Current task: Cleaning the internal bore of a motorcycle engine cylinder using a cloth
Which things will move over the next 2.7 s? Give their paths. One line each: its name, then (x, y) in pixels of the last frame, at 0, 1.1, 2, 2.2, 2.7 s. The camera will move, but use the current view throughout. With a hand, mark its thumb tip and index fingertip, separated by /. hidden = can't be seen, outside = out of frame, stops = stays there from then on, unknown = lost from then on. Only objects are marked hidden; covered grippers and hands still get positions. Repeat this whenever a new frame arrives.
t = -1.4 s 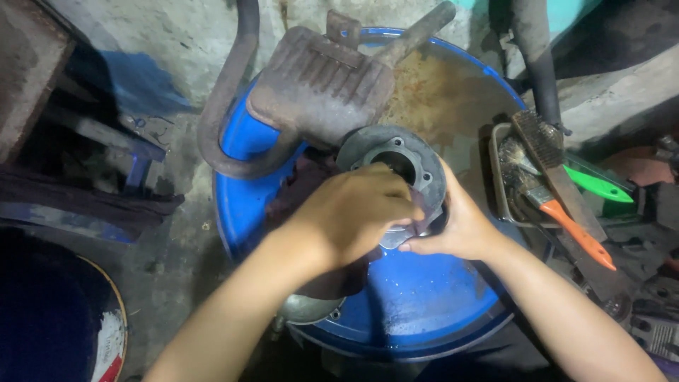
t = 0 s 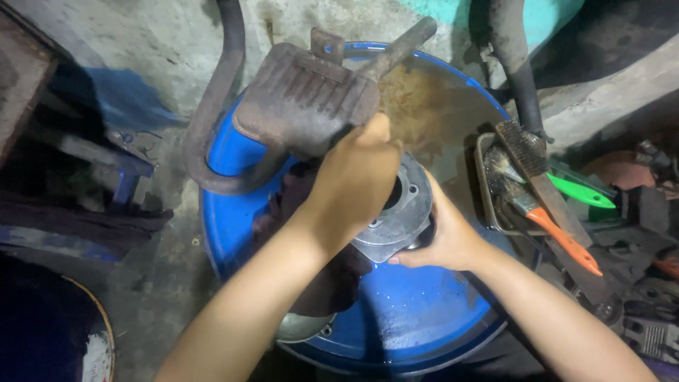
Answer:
left hand: (402, 151)/(387, 158) (355, 158)/(358, 162) (340, 173)/(342, 172) (341, 180)/(343, 184) (359, 227)/(375, 224)

